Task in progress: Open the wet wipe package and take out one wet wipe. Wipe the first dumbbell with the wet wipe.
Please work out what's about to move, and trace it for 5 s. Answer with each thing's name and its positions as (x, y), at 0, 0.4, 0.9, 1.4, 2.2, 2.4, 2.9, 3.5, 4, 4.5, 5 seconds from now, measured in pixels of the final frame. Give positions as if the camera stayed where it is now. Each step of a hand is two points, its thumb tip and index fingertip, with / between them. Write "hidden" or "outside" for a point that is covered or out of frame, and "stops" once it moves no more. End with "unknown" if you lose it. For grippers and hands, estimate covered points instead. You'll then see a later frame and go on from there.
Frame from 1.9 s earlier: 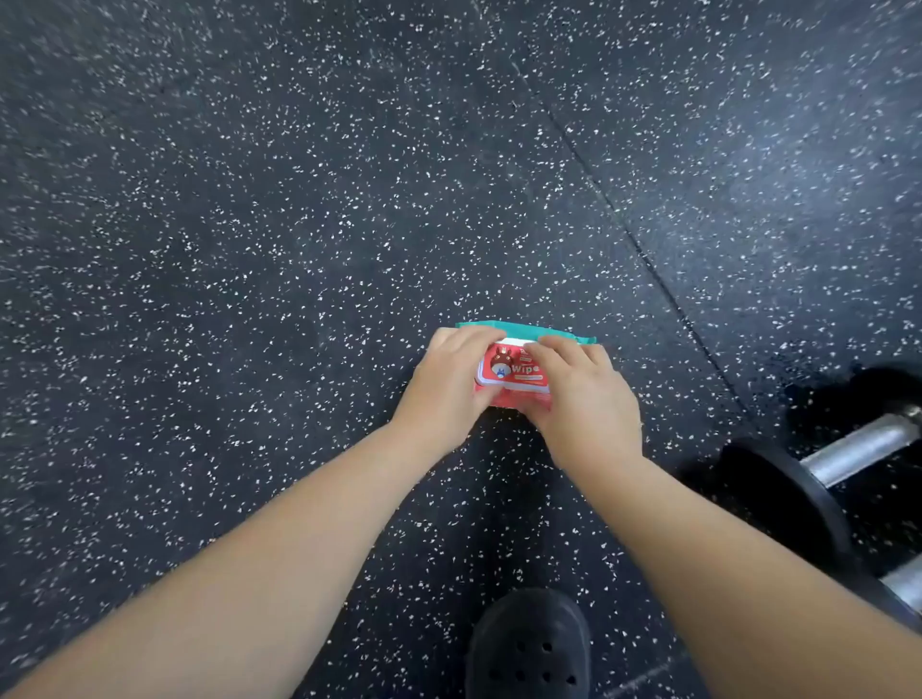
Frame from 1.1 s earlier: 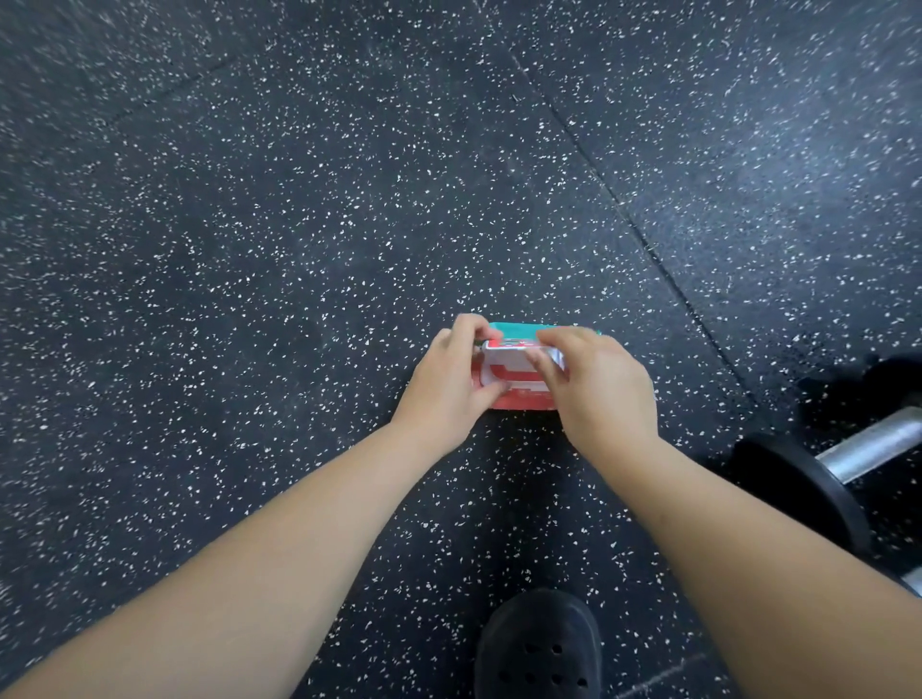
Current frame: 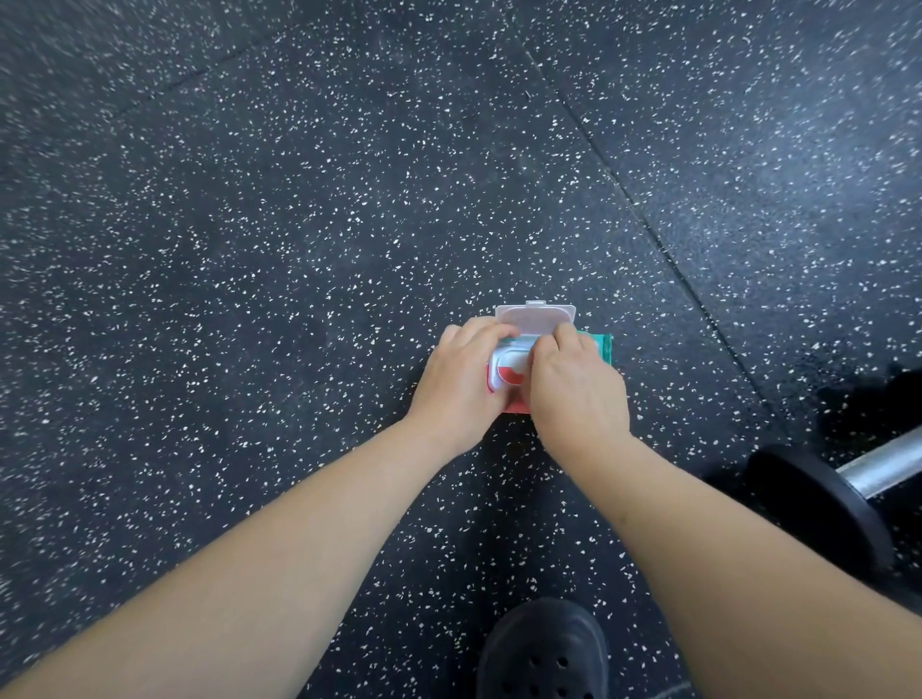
red and teal wet wipe package: (520, 369) (529, 372) (526, 373) (532, 374) (536, 368) (536, 368) (533, 373) (553, 385) stops
white wet wipe: hidden hidden hidden (562, 327) (586, 386) (587, 383) (599, 381) (594, 388) outside outside outside
left hand: (504, 382)/(511, 332) (524, 385)/(514, 332) (516, 382)/(516, 337) (517, 384)/(518, 339) (521, 399)/(505, 368) (522, 379)/(511, 353) (530, 420)/(523, 334) (603, 364)/(588, 356) (920, 430)/outside outside outside
right hand: (544, 376)/(549, 367) (550, 362)/(559, 364) (533, 362)/(539, 368) (597, 308)/(592, 311) (559, 378)/(576, 376) (555, 378)/(578, 376) (565, 378)/(602, 360) (604, 380)/(599, 344) outside unknown

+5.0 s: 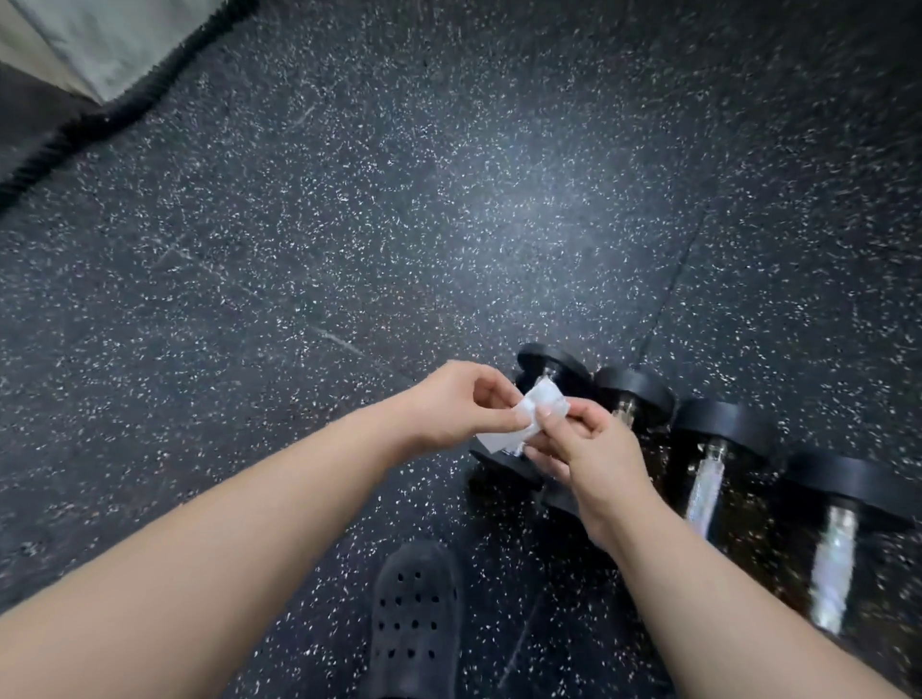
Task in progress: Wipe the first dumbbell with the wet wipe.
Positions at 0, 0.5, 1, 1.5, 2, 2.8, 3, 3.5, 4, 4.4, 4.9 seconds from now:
white wet wipe: (527, 415) (552, 423) (546, 429) (536, 425) (569, 404) (540, 384) (538, 381) (547, 384) (535, 386) (552, 381) (568, 399)
left hand: (527, 417)/(518, 411) (516, 428)/(513, 425) (519, 431)/(518, 429) (524, 421)/(523, 421) (502, 412)/(495, 402) (536, 460)/(482, 416) stops
right hand: (543, 406)/(542, 408) (572, 421)/(575, 419) (583, 430)/(567, 422) (560, 422)/(554, 415) (589, 407)/(585, 404) (554, 391)/(550, 383) (546, 378)/(554, 376) (555, 386)/(555, 385) (547, 385)/(546, 383) (559, 383)/(561, 385) (571, 400)/(578, 398)

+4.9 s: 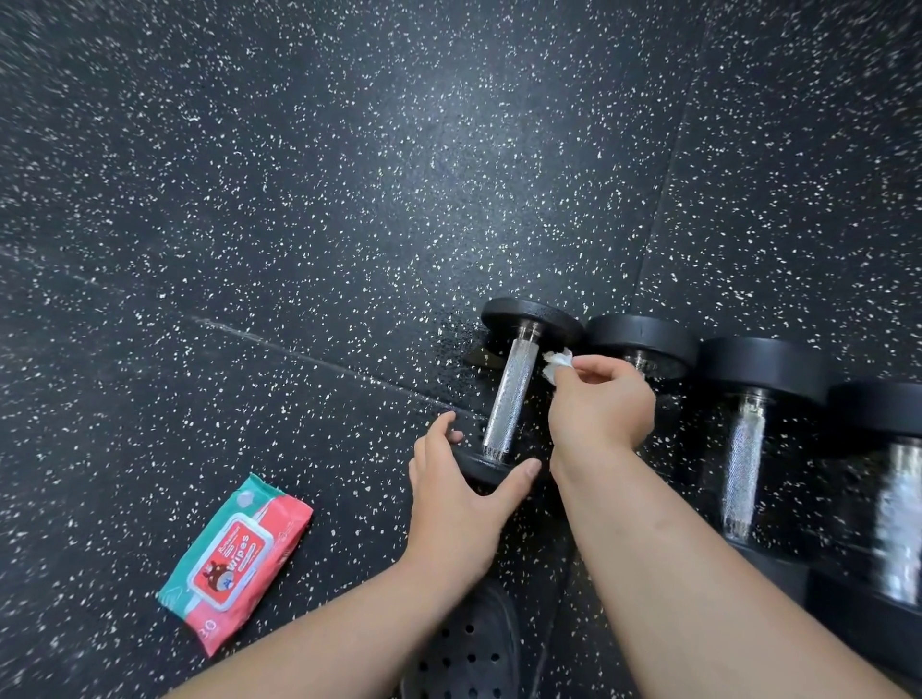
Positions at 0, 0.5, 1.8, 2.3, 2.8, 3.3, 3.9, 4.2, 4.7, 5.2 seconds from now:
white wet wipe: (558, 365) (541, 342) (528, 342) (544, 348) (498, 344) (502, 352) (540, 353) (497, 350) (521, 343) (519, 346)
left hand: (533, 466)/(452, 410) (532, 468)/(455, 409) (510, 465)/(462, 415) (534, 470)/(458, 412) (535, 468)/(458, 411) (537, 469)/(459, 412) (533, 467)/(456, 411) (534, 468)/(455, 412) (521, 479)/(459, 414) (525, 478)/(458, 412)
right hand: (560, 365)/(571, 362) (543, 343)/(547, 344) (490, 390)/(532, 335) (540, 373)/(522, 353) (552, 357)/(515, 348) (556, 359)/(522, 349) (557, 363)/(526, 351) (548, 367)/(522, 355) (505, 376)/(512, 339) (519, 368)/(518, 331)

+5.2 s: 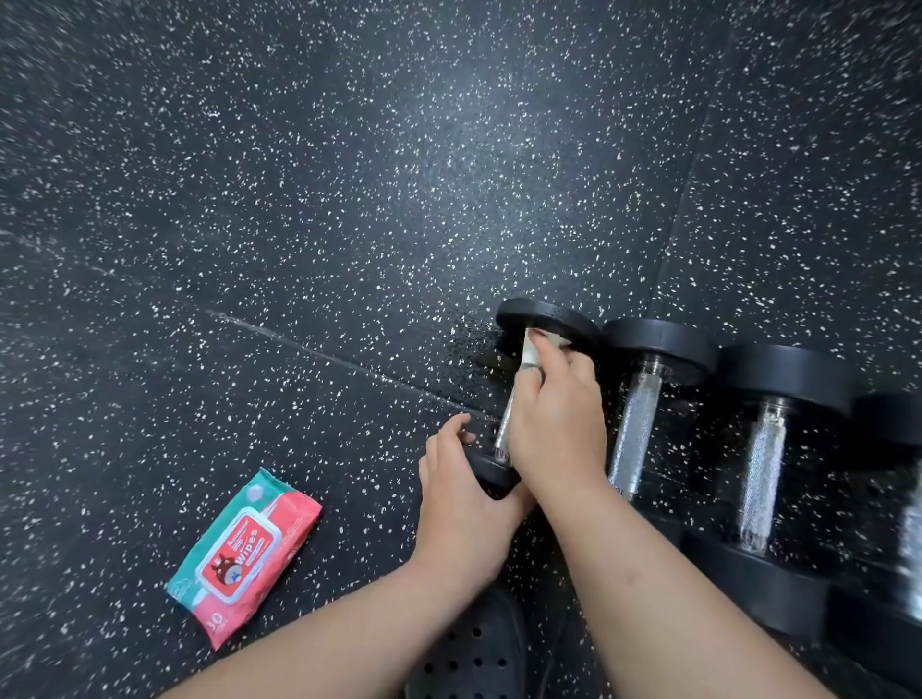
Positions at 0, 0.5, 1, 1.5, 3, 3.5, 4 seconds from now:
white wet wipe: (534, 347) (546, 350) (565, 358) hidden (516, 373) (541, 366) (532, 357)
right hand: (534, 369)/(533, 332) (546, 369)/(535, 335) (557, 357)/(551, 341) (554, 360)/(535, 379) (550, 375)/(538, 359) (550, 381)/(550, 346) (503, 400)/(520, 368)

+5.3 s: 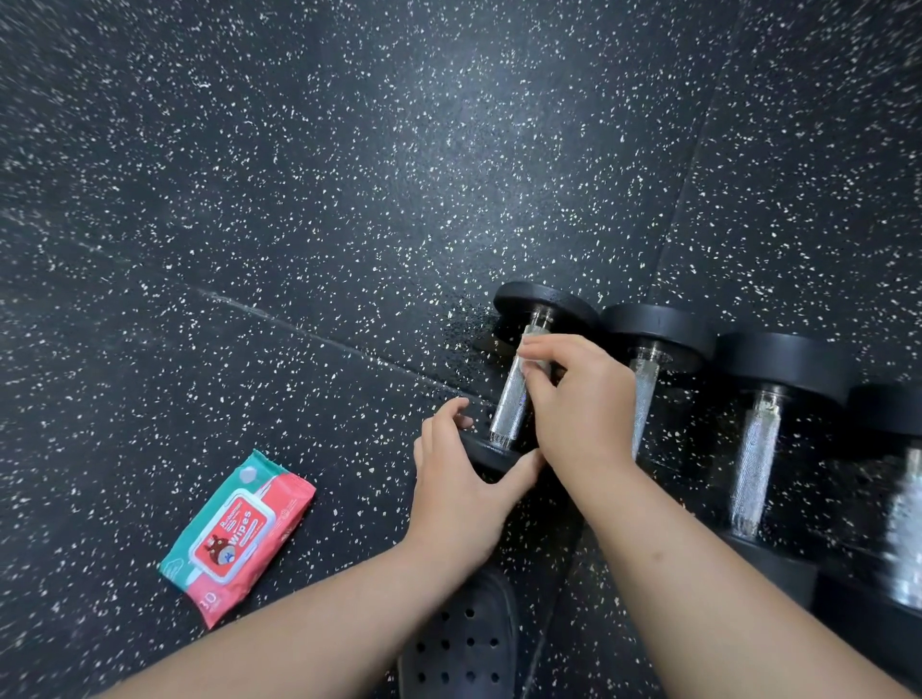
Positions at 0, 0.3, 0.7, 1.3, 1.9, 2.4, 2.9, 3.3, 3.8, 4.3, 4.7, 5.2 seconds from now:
white wet wipe: (530, 360) (539, 351) (509, 365) (509, 365) (514, 362) (510, 369) (538, 371) (526, 356) (512, 368) (507, 375) stops
right hand: (532, 363)/(519, 353) (539, 356)/(545, 349) (538, 374)/(523, 355) (539, 354)/(524, 356) (544, 375)/(535, 366) (541, 371)/(524, 364) (541, 372)/(534, 358) (527, 369)/(526, 363) (530, 376)/(519, 368) (521, 383)/(512, 370) (509, 390)/(503, 383) (510, 383)/(503, 380)

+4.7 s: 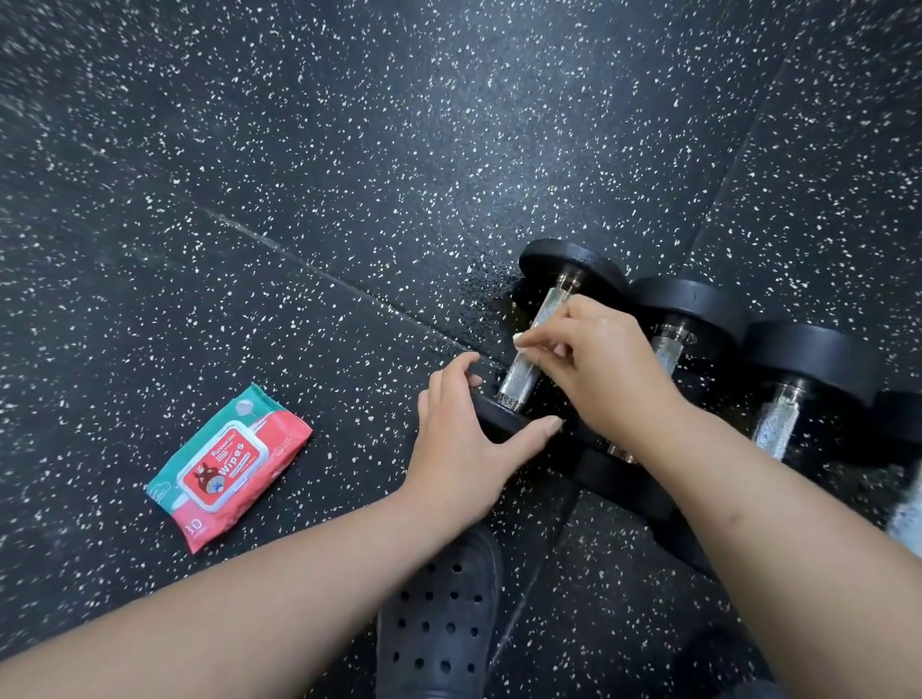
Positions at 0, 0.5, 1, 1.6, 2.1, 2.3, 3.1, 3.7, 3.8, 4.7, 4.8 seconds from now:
white wet wipe: (520, 340) (518, 337) (553, 340) (548, 353) (513, 331) (543, 348) (539, 359) (501, 345) (505, 346) (538, 367) (536, 362)
left hand: (554, 423)/(476, 352) (555, 425)/(479, 352) (555, 423)/(478, 353) (543, 421)/(472, 349) (528, 413)/(466, 345) (530, 414)/(466, 344) stops
right hand: (525, 352)/(519, 344) (527, 345)/(519, 341) (553, 355)/(553, 351) (547, 358)/(542, 352) (528, 358)/(508, 329) (543, 358)/(530, 349) (576, 320)/(532, 353) (574, 301)/(493, 354) (583, 305)/(506, 360) (547, 385)/(532, 366) (538, 382)/(530, 366)

